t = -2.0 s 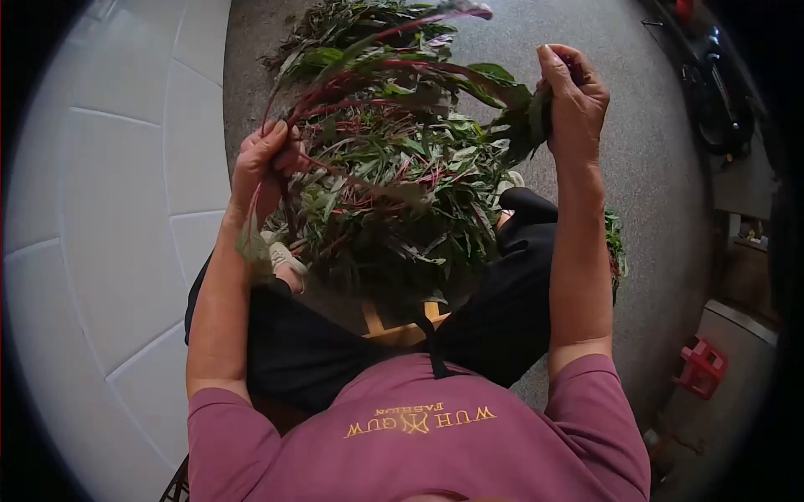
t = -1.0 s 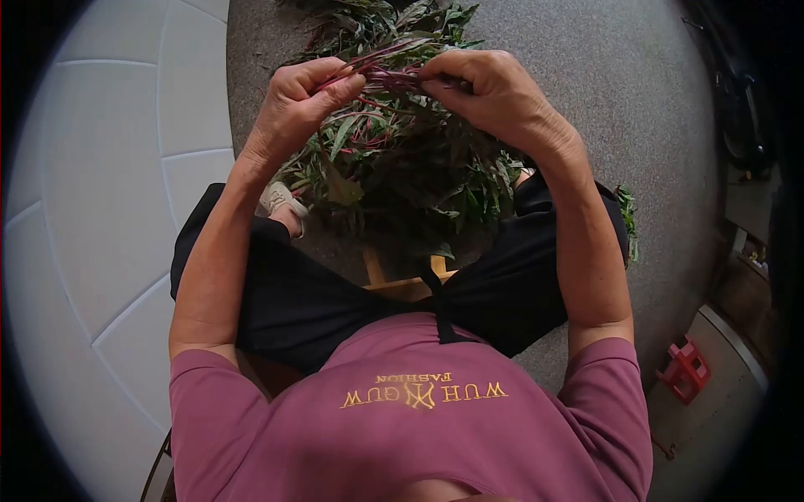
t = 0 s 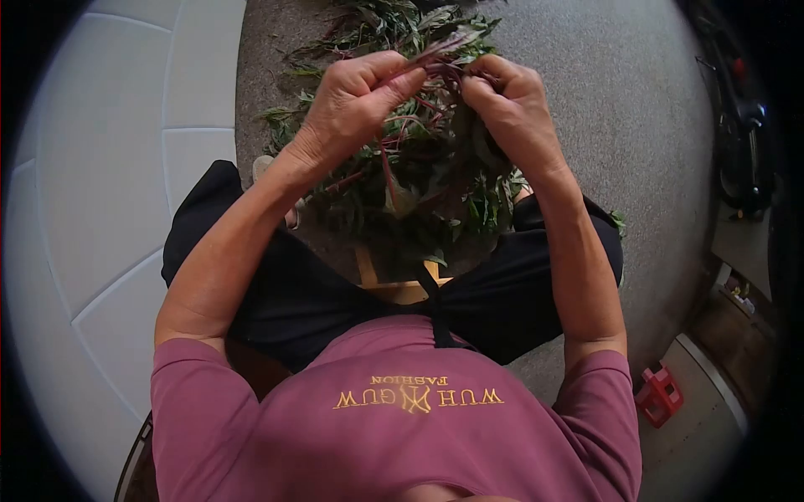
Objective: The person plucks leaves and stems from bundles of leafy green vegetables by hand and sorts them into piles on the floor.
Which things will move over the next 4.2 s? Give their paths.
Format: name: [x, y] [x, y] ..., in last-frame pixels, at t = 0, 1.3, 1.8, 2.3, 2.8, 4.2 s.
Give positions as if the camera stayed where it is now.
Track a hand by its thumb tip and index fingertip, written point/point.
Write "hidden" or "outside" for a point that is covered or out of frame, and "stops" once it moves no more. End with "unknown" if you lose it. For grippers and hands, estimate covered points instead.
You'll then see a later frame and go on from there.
red-stemmed leafy stalk: [437, 63] [438, 65] [324, 71] hidden hidden hidden
bunch of plucked green leaves: [481, 132] [493, 124] [621, 117] [617, 138] [520, 125] [494, 139]
red-stemmed leafy sprig: hidden hidden hidden [540, 168] [437, 75] [323, 72]
left hand: [422, 78]/[413, 93] [419, 64]/[403, 65] [317, 16]/[318, 10] [414, 66]/[413, 60] [438, 70]/[450, 66] [291, 43]/[350, 10]
right hand: [466, 85]/[462, 85] [485, 68]/[485, 71] [670, 87]/[663, 80] [651, 90]/[637, 79] [513, 43]/[494, 34] [444, 78]/[443, 76]

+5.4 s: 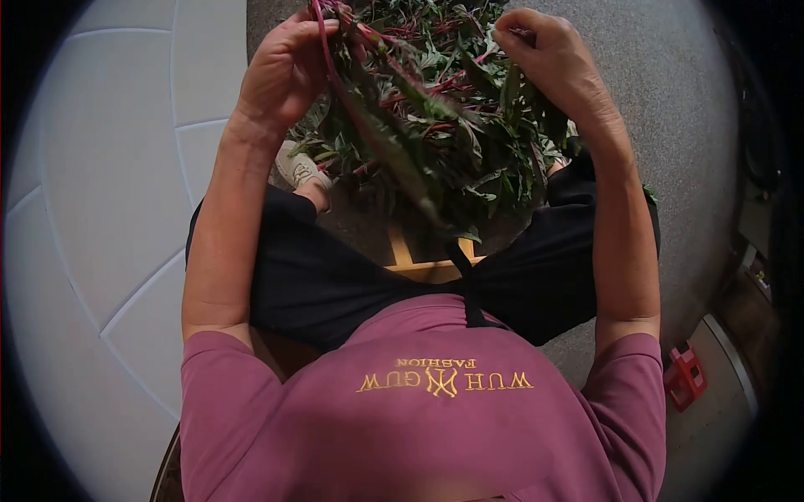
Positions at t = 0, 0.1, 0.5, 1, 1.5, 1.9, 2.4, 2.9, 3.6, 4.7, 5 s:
bunch of plucked green leaves: [534, 107] [532, 104] [545, 108] [525, 127] [465, 157] [441, 165] [433, 174] [438, 180] [491, 134] [511, 110] [516, 104]
red-stemmed leafy sprig: [362, 69] [375, 68] [391, 49] [414, 56] [406, 51] [400, 49] [401, 48] [386, 25] [380, 32] [442, 80] [445, 85]
left hand: [328, 27]/[355, 16] [315, 18]/[344, 12] [313, 4]/[328, 0] [330, 5]/outside [337, 8]/[357, 2] [326, 5]/outside [301, 10]/outside outside [371, 9]/outside [417, 27]/[432, 22] [424, 28]/[439, 25]
right hand: [498, 31]/[507, 29] [494, 34]/[503, 33] [506, 46]/[506, 49] [504, 60]/[510, 59] [441, 121]/[452, 112] [429, 141]/[434, 127] [422, 154]/[409, 123] [424, 161]/[429, 155] [449, 71]/[453, 64] [467, 53]/[466, 47] [474, 42]/[474, 34]

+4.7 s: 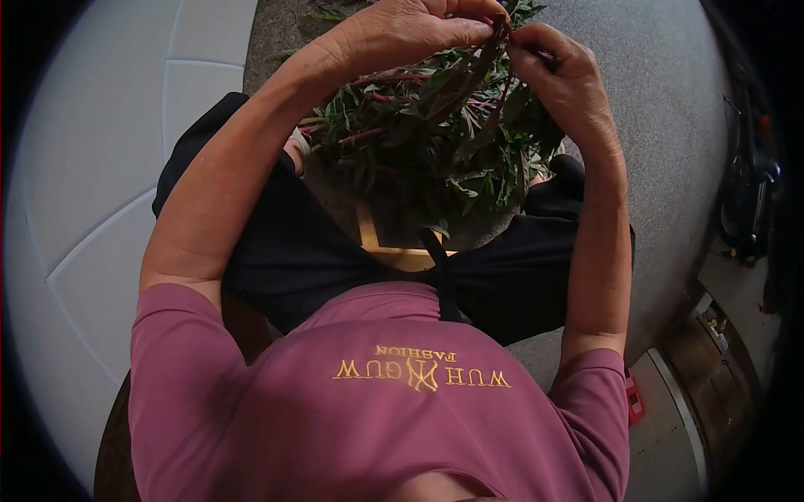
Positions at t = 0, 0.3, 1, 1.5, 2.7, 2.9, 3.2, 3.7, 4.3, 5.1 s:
bunch of plucked green leaves: [533, 115] [535, 111] [514, 122] [513, 119] [515, 120] [515, 114] [518, 119] [520, 116] [553, 128] [551, 153]
red-stemmed leafy sprig: [475, 69] [474, 75] [465, 94] [458, 102] [444, 96] [454, 88] [458, 86] [457, 82] [449, 72] [437, 56]
left hand: [471, 13]/[482, 14] [477, 17]/[487, 19] [467, 21]/[479, 27] [470, 29]/[479, 34] [478, 34]/[488, 45] [483, 32]/[487, 42] [477, 41]/[484, 49] unknown
right hand: [508, 53]/[507, 47] [513, 45]/[514, 38] [506, 49]/[508, 36] [501, 53]/[504, 39] [495, 48]/[501, 41] [501, 44]/[510, 36] [500, 45]/[509, 38] [489, 50]/[489, 47] [519, 71]/[519, 73] [561, 65]/[554, 78]

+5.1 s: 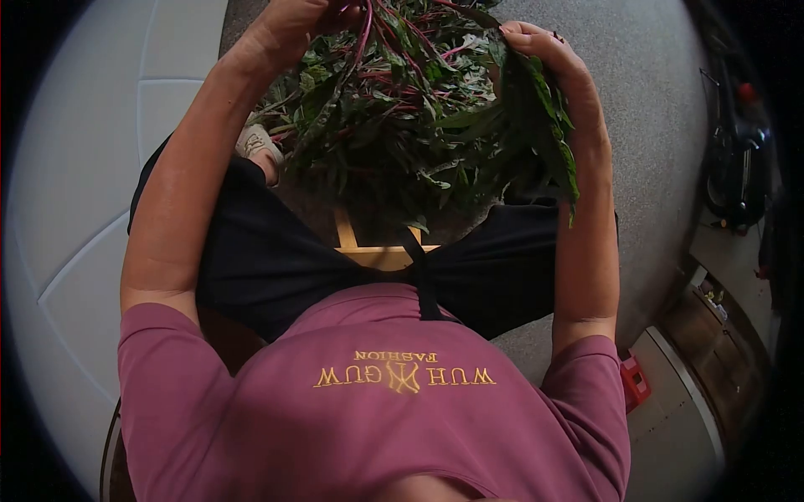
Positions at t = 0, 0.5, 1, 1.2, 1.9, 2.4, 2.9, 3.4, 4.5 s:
bunch of plucked green leaves: [513, 128] [506, 130] [480, 126] [504, 110] [532, 103] [497, 102] [508, 97] [519, 111] [433, 128]
red-stemmed leafy sprig: [383, 44] [389, 33] [396, 54] [391, 67] [382, 73] [376, 77] hidden hidden hidden
right hand: [513, 36]/[507, 51] [501, 54]/[491, 59] [449, 42]/[449, 65] [465, 37]/[473, 48] [494, 35]/[503, 31] [447, 41]/[455, 32] [491, 21]/[507, 25] [486, 39]/[500, 44] [377, 74]/[375, 62]

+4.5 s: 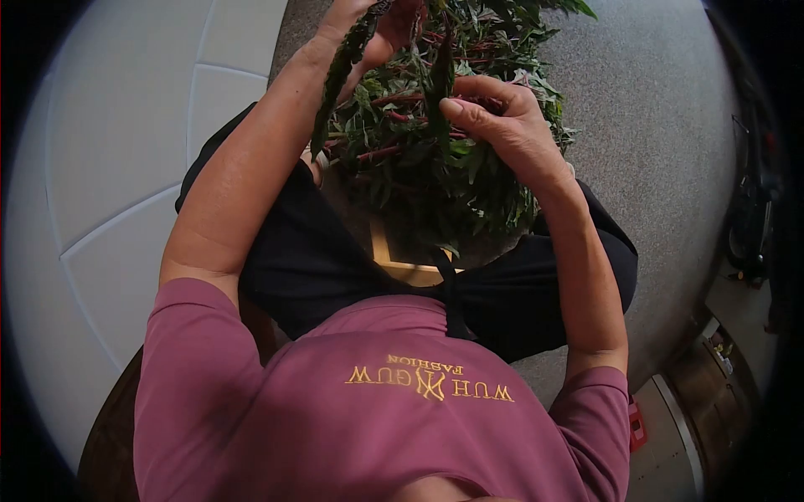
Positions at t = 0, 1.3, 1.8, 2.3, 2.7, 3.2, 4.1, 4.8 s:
bunch of plucked green leaves: [487, 163] [577, 134] [539, 141] [527, 143] [519, 143] [518, 146] [526, 135] [512, 148]
red-stemmed leafy sprig: hidden [476, 65] [493, 93] [495, 92] [488, 93] [489, 99] [470, 78] [483, 97]
right hand: [445, 107]/[442, 93] [593, 66]/[588, 65] [523, 80]/[514, 62] [505, 75]/[507, 67] [497, 78]/[501, 67] [502, 74]/[498, 73] [507, 63]/[508, 60] [490, 82]/[485, 75]

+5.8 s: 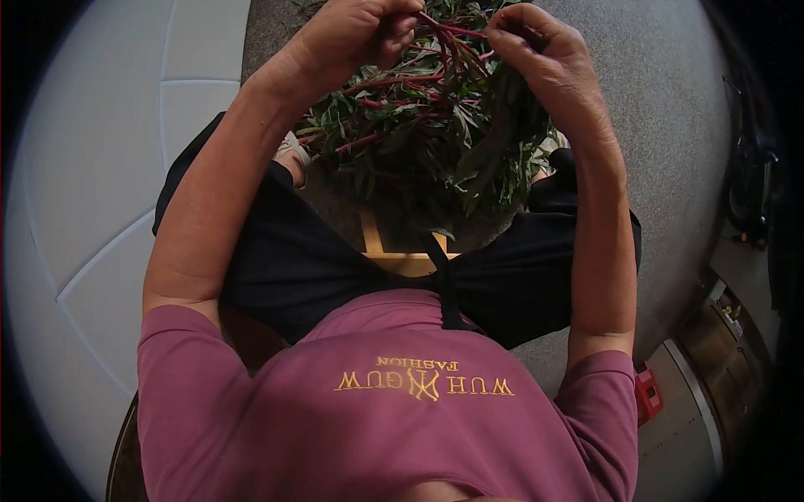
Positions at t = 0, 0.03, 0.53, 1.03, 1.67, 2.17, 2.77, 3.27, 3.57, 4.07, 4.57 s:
bunch of plucked green leaves: [513, 113] [512, 113] [503, 118] [505, 119] [509, 122] [506, 128] [501, 131] [497, 136] [506, 131] [478, 148] [511, 135]
red-stemmed leafy sprig: [447, 44] [448, 44] [449, 44] [450, 50] [455, 50] [462, 48] [459, 59] [464, 62] [482, 54] [457, 54] [424, 11]
left hand: [419, 20]/[422, 33] [421, 21]/[425, 34] [428, 21]/[431, 37] [428, 16]/[432, 34] [419, 15]/[424, 33] [434, 7]/[437, 27] [456, 22]/[435, 56] [459, 37]/[427, 50] [474, 35]/[444, 41] [456, 67]/[428, 73] outside/[389, 31]
right hand: [484, 36]/[481, 36] [482, 38]/[481, 37] [462, 45]/[458, 33] [465, 46]/[455, 33] [469, 49]/[459, 36] [461, 45]/[448, 36] [466, 54]/[461, 48] [465, 61]/[482, 58] [486, 46]/[471, 44] [450, 96]/[464, 87] [489, 65]/[487, 62]

